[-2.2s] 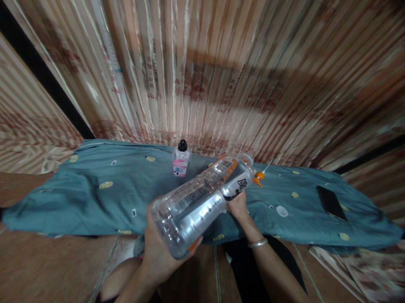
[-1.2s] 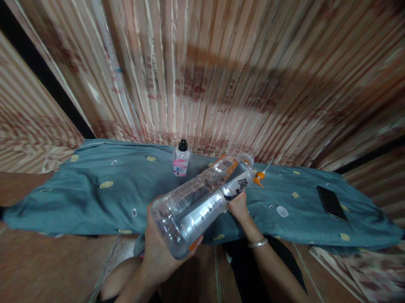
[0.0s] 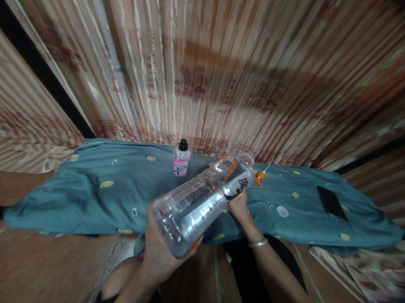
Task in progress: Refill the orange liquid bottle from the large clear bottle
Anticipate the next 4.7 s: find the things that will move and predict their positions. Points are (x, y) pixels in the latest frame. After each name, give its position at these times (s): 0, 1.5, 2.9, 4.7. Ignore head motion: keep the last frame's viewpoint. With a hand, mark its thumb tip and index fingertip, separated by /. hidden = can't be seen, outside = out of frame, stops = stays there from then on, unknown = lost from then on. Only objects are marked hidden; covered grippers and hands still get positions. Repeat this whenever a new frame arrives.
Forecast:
left hand: (191, 229)/(175, 214) (196, 228)/(171, 200) (194, 233)/(168, 202) (186, 219)/(166, 197)

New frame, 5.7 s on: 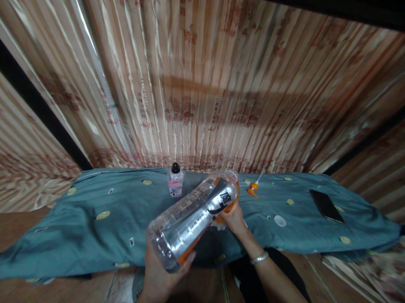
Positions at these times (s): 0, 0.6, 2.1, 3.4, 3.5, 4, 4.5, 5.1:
left hand: (184, 242)/(160, 223) (184, 247)/(164, 231) (180, 249)/(165, 234) (185, 251)/(165, 229) (184, 250)/(164, 228) (184, 246)/(165, 228) stops

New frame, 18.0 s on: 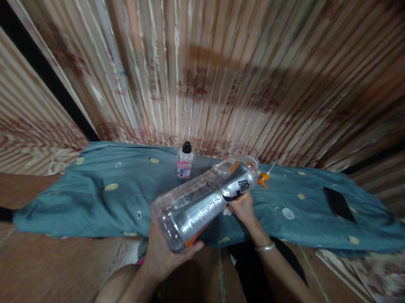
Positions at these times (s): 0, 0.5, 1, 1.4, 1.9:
left hand: (197, 234)/(172, 198) (198, 232)/(171, 197) (198, 232)/(171, 196) (200, 232)/(175, 206) (199, 233)/(172, 201)

